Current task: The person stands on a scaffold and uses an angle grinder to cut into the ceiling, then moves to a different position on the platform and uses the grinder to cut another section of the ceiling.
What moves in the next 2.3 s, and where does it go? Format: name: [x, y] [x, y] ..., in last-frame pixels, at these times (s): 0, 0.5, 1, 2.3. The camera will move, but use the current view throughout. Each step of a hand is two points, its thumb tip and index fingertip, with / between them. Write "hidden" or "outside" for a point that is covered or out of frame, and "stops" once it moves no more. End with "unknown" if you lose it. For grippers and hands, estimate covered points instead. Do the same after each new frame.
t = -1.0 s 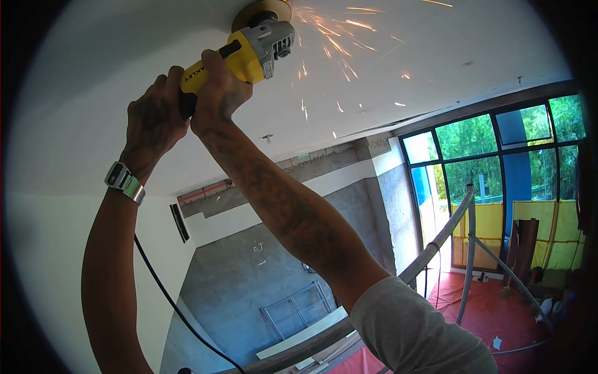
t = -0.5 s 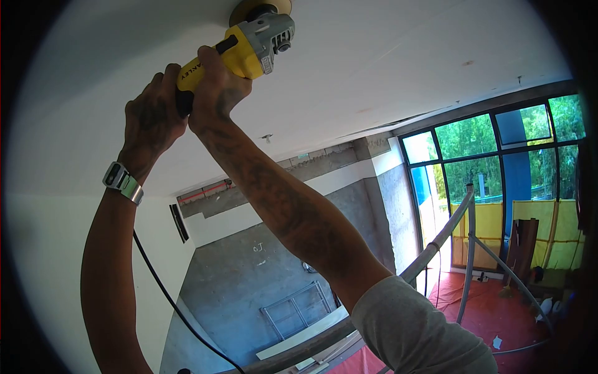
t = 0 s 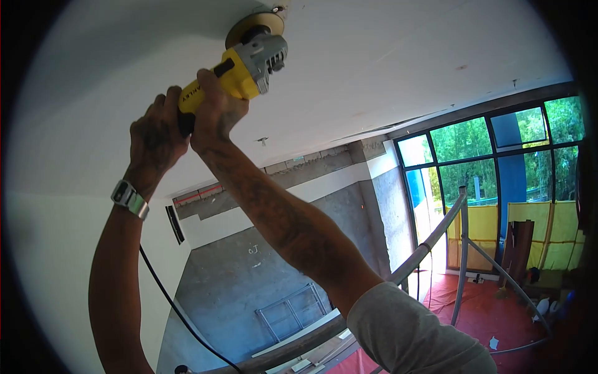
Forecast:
yellow and black angle grinder: [234, 74] [392, 270] [500, 338] hidden
left hand: [189, 116]/[178, 96] [350, 284]/[354, 260] [436, 366]/[461, 336] [402, 332]/[429, 336]
right hand: [205, 73]/[219, 70] [400, 263]/[386, 253] [517, 330]/[511, 320] unknown

